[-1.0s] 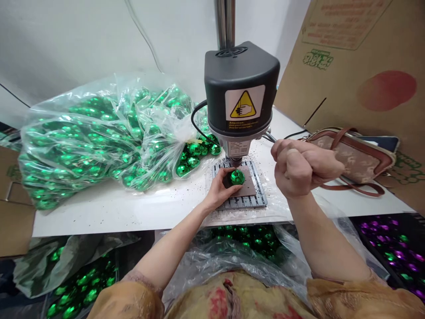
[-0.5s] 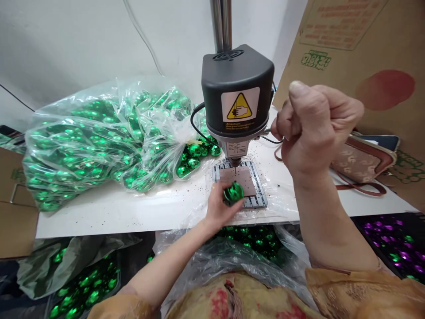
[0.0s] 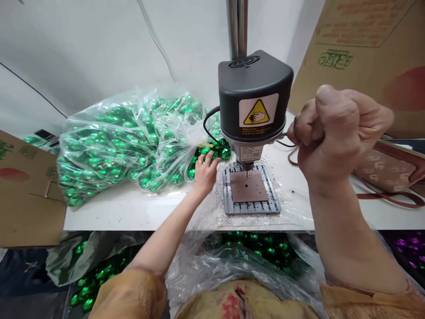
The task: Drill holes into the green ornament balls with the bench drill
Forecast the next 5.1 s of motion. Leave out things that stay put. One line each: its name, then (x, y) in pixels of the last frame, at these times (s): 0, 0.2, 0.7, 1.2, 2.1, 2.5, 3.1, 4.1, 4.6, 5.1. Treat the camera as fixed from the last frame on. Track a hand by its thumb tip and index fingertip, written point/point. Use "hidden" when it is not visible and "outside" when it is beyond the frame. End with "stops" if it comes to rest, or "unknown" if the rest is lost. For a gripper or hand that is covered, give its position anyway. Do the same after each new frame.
shiny green ornament ball: hidden hidden (215, 163) (240, 178) (247, 181) (248, 181) (247, 180) hidden hidden hidden
shiny green ornament ball: hidden hidden hidden hidden hidden hidden hidden hidden (221, 154) (242, 175)
left hand: (214, 167)/(221, 161) (205, 157)/(212, 152) (222, 163)/(221, 156) (241, 180)/(237, 170) (253, 187)/(246, 173) (253, 187)/(245, 173) (253, 186)/(243, 173) (228, 157)/(232, 149) (226, 159)/(223, 148) (245, 178)/(240, 167)
right hand: (321, 90)/(315, 137) (322, 90)/(313, 137) (324, 90)/(320, 137) (325, 91)/(321, 141) (319, 130)/(324, 164) (305, 146)/(316, 174) (306, 134)/(315, 167) (323, 90)/(317, 139) stops

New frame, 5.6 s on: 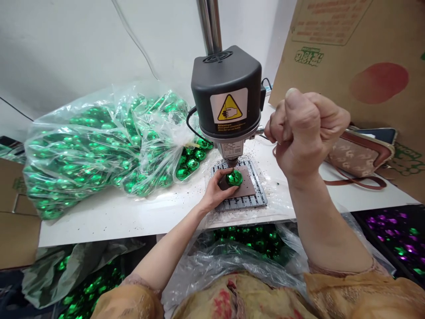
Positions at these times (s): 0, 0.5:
right hand: (291, 93)/(289, 137) (283, 131)/(294, 163)

